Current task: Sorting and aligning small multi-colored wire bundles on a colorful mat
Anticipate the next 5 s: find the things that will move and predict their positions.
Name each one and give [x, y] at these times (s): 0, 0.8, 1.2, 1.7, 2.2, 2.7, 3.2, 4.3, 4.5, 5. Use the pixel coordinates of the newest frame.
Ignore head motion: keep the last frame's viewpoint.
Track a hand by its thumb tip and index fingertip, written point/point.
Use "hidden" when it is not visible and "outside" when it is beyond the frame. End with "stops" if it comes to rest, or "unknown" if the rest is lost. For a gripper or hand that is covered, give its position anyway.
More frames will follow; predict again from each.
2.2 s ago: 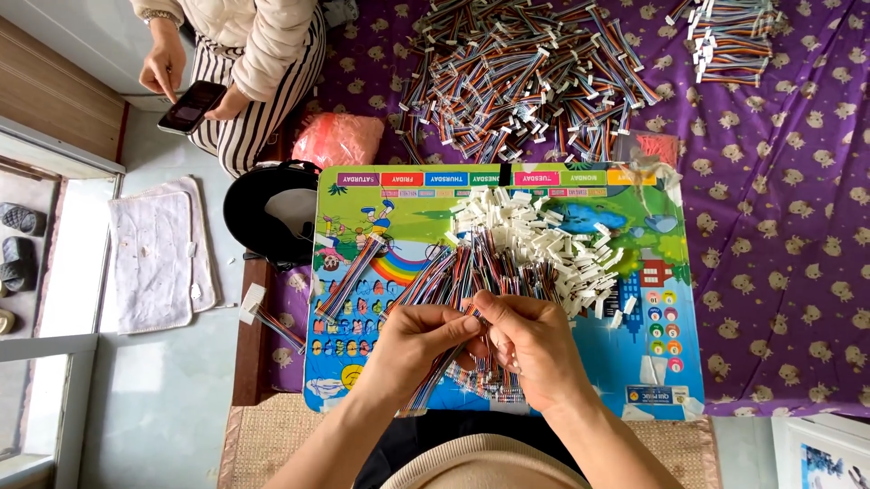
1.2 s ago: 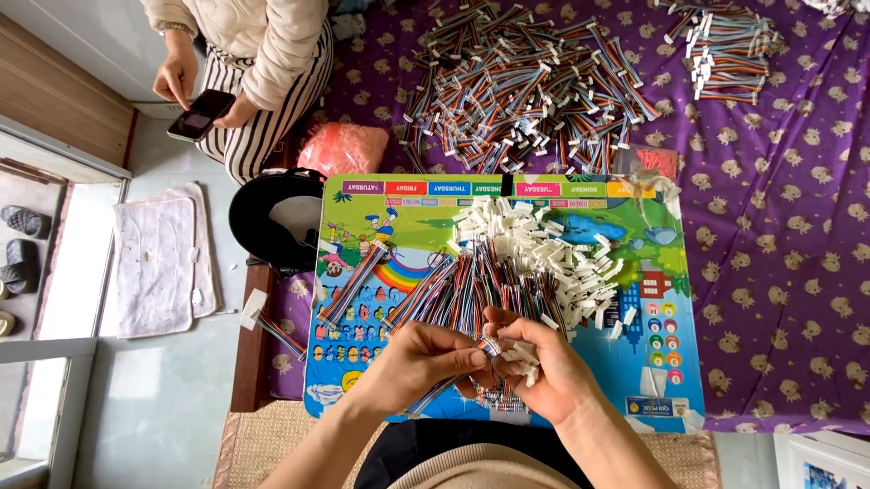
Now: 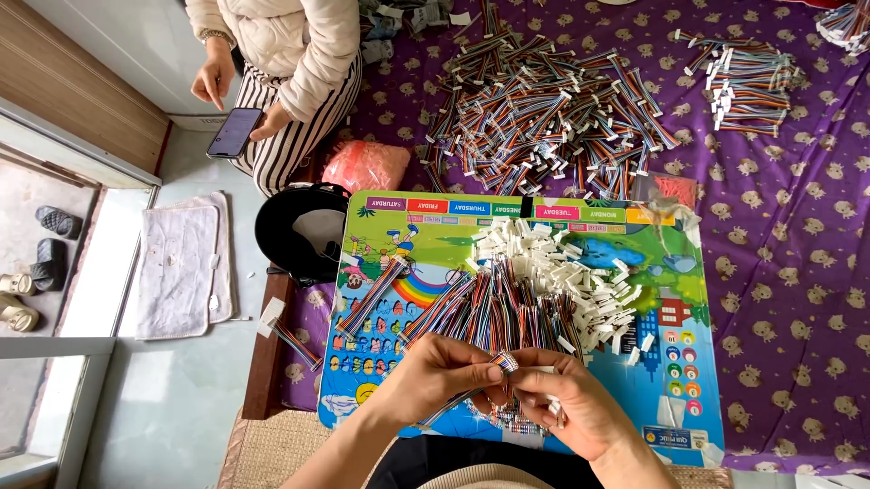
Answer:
multi-colored wire bundle: [459, 398] [439, 390] [438, 388] [438, 386] [436, 384] [440, 381] [440, 384] [476, 360] [475, 362] [400, 299]
handful of white plastic connectors: [552, 403] [563, 402] [565, 402] [564, 404] [564, 404] [552, 388] [542, 375] [548, 370] [545, 371] [563, 370]
small white plastic connector: hidden [511, 375] [511, 375] [511, 378] [511, 377] [510, 370] [507, 366] [510, 357] [507, 359] [459, 295]
left hand: [501, 373]/[508, 387] [490, 390]/[489, 399] [490, 388]/[490, 400] [489, 391]/[484, 402] [489, 388]/[482, 399] [490, 381]/[483, 395] [493, 379]/[480, 401] [488, 365]/[467, 384] [486, 367]/[464, 382] [433, 293]/[438, 307]
right hand: [511, 378]/[502, 368] [519, 382]/[506, 366] [520, 381]/[507, 365] [516, 386]/[507, 368] [515, 382]/[506, 368] [507, 379]/[502, 367] [499, 376]/[497, 364] [508, 370]/[505, 355] [504, 371]/[500, 355] [544, 322]/[530, 331]

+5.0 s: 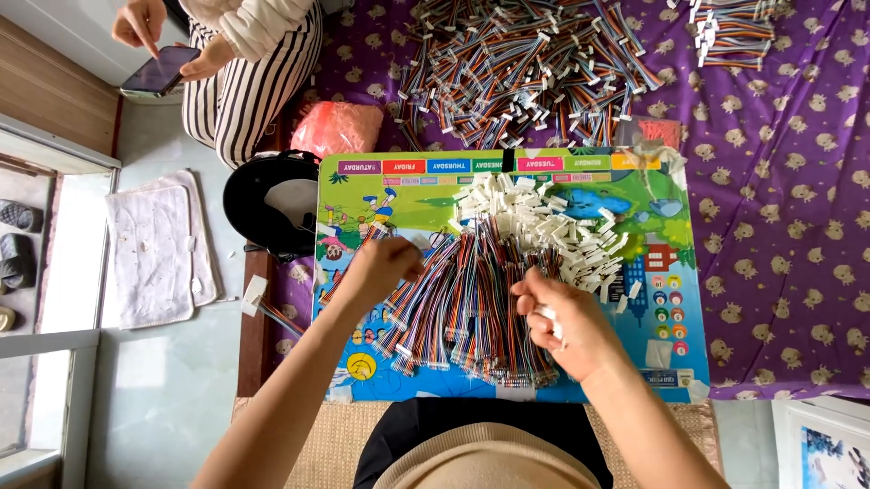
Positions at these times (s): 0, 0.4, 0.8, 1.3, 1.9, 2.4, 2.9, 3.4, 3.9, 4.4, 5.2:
multi-colored wire bundle: hidden hidden hidden [480, 278] [488, 279] [483, 275] [490, 278] [485, 281] [470, 288] [463, 298] [472, 359]
handful of white plastic connectors: [552, 323] [568, 334] [522, 364] [523, 361] hidden hidden hidden hidden [537, 354] [541, 363] [546, 337]
small white plastic connector: [438, 253] [401, 209] stops
left hand: [416, 256]/[422, 270] [413, 318]/[398, 305] [431, 314]/[423, 323] [486, 328]/[502, 304] [497, 335]/[505, 340] [500, 325]/[510, 307] [495, 317]/[520, 306] [495, 314]/[514, 313] [485, 300]/[502, 302] [448, 248]/[460, 254] [521, 320]/[514, 342]
right hand: [531, 277]/[517, 287] [545, 284]/[526, 295] [485, 324]/[468, 332] [491, 344]/[481, 338] [504, 343]/[504, 352] [499, 341]/[508, 362] [508, 332]/[523, 362] [497, 343]/[494, 357] [490, 350]/[491, 367] [494, 365]/[492, 381] [509, 290]/[503, 299]

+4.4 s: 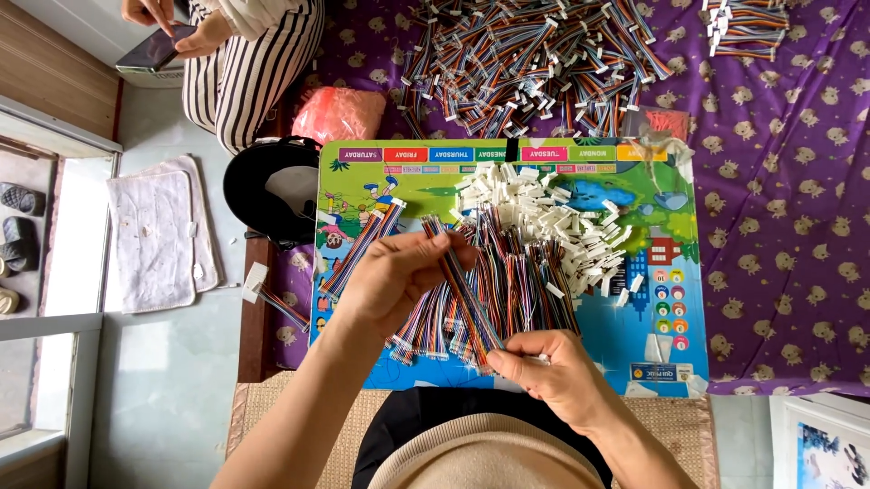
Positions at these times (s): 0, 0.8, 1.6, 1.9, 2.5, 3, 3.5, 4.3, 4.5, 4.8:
multi-colored wire bundle: [461, 292] [469, 354] [479, 321] [496, 299] [459, 348] [468, 335] [425, 349] [421, 345] stops
handful of white plastic connectors: [538, 359] [544, 332] [536, 331] [541, 331] [543, 334] [550, 353] stops
left hand: [447, 241]/[459, 247] [519, 315]/[511, 337] [504, 303]/[505, 315] [498, 302]/[505, 313] [501, 328]/[507, 338] [501, 321]/[504, 335] [492, 342]/[488, 352] [489, 340]/[486, 352] stops
right hand: [492, 360]/[489, 375] [508, 285]/[501, 293] [510, 279]/[508, 307] [521, 272]/[491, 279] [520, 292]/[502, 270] [506, 327]/[502, 322] [514, 335]/[503, 325] [514, 333]/[500, 321] [511, 335]/[498, 320] [507, 336]/[498, 322]

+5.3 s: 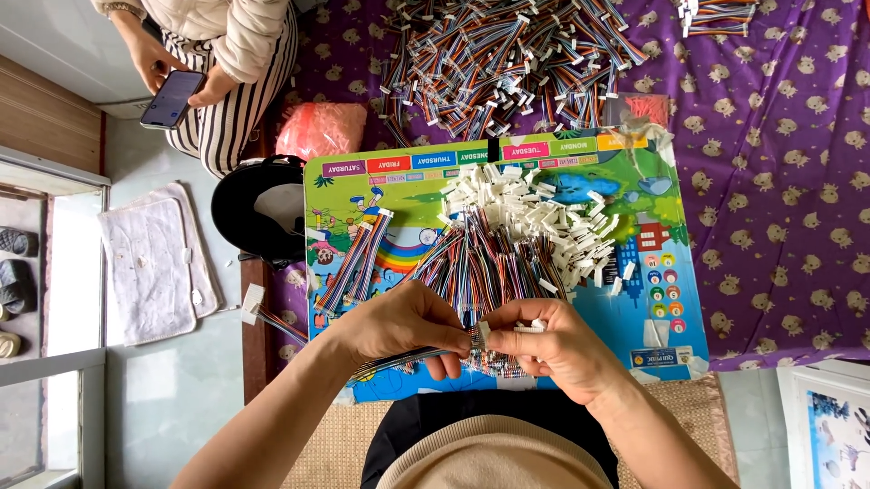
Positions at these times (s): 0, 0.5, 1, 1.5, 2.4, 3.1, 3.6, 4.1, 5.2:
multi-colored wire bundle: [408, 357] [414, 355] [451, 337] [443, 328] [344, 262] stops
multi-colored wire bundle: hidden hidden hidden hidden hidden [456, 269] [488, 264] [480, 264] [476, 355]
handful of white plastic connectors: [533, 334] [523, 329] [513, 335] [520, 325] [544, 327] hidden hidden hidden hidden
small white plastic connector: [484, 333] [478, 328] [474, 332] [477, 321] [383, 221] hidden hidden hidden hidden
left hand: [473, 347]/[464, 359] [471, 341]/[464, 359] [465, 343]/[456, 365] [465, 340]/[447, 351] [398, 299]/[400, 286] [447, 285]/[456, 265] [483, 303]/[490, 328] [498, 321]/[504, 323] [516, 311]/[510, 335]
right hand: [486, 341]/[482, 331] [478, 338]/[477, 333] [469, 342]/[466, 336] [481, 335]/[475, 320] [529, 288]/[508, 292] [460, 295]/[450, 307] [479, 320]/[480, 336] [488, 338]/[482, 341] [524, 287]/[497, 302]

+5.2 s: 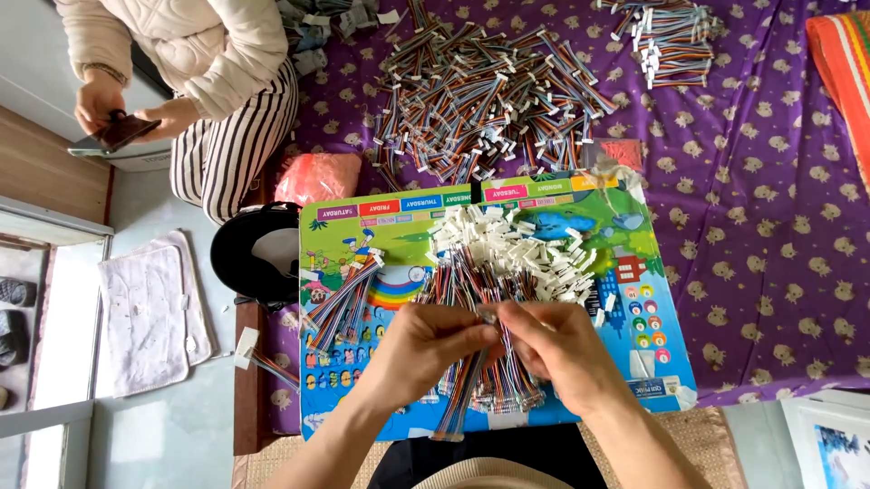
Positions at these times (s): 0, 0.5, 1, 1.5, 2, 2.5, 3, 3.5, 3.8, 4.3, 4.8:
multi-colored wire bundle: [464, 380] [456, 390] [454, 387] [453, 386] [452, 384] [453, 392] [448, 385] [449, 353] [465, 347] [469, 409] [455, 382]
handful of white plastic connectors: hidden hidden [529, 332] [527, 330] [523, 346] [519, 362] [521, 358] [523, 355] [524, 353] [518, 354] [532, 388]
left hand: [498, 335]/[495, 359] [494, 344]/[491, 368] [492, 341]/[450, 374] [488, 342]/[456, 373] [486, 345]/[459, 371] [481, 344]/[476, 371] [480, 342]/[474, 370] [487, 342]/[495, 343] [479, 334]/[486, 337] [509, 378]/[518, 388] [500, 363]/[512, 374]
right hand: [505, 313]/[483, 330] [491, 327]/[480, 320] [481, 329]/[478, 319] [482, 323]/[474, 312] [479, 326]/[470, 318] [498, 322]/[468, 318] [492, 328]/[474, 325] [486, 314]/[481, 326] [529, 322]/[490, 312] [515, 321]/[487, 305] [498, 342]/[487, 326]

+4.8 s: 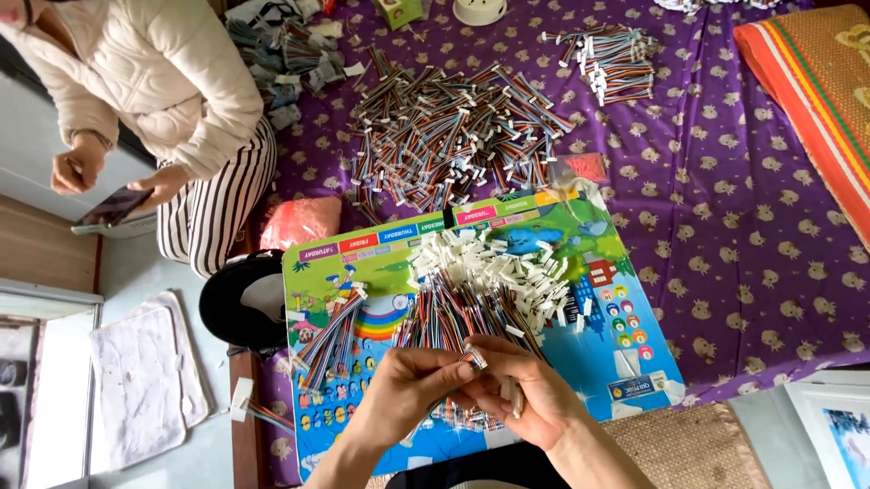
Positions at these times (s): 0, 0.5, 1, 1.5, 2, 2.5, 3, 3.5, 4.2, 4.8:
multi-colored wire bundle: [438, 398] [438, 397] [405, 402] [410, 401] [413, 403] [411, 406] [436, 392] [440, 371] [443, 366] [344, 335]
handful of white plastic connectors: [515, 395] [532, 399] [534, 391] [525, 385] [514, 364] [514, 368] [513, 367] [510, 363] [515, 392] [524, 374]
small white plastic connector: hidden hidden [475, 369] [472, 371] [471, 375] [472, 379] [472, 369] [470, 362] [467, 358] [380, 296]
left hand: [474, 371]/[488, 381] [470, 378]/[475, 392] [457, 380]/[461, 392] [457, 377]/[455, 397] [457, 383]/[450, 401] [457, 381]/[448, 401] [457, 374]/[449, 405] [456, 368]/[446, 397] [446, 368]/[448, 356] [443, 368]/[427, 372]
right hand: [477, 354]/[467, 341] [482, 380]/[465, 355] [487, 372]/[476, 361] [479, 374]/[473, 361] [472, 380]/[473, 371] [470, 384]/[472, 376] [472, 377]/[468, 367] [474, 374]/[470, 359] [469, 368]/[469, 358] [500, 329]/[484, 337]

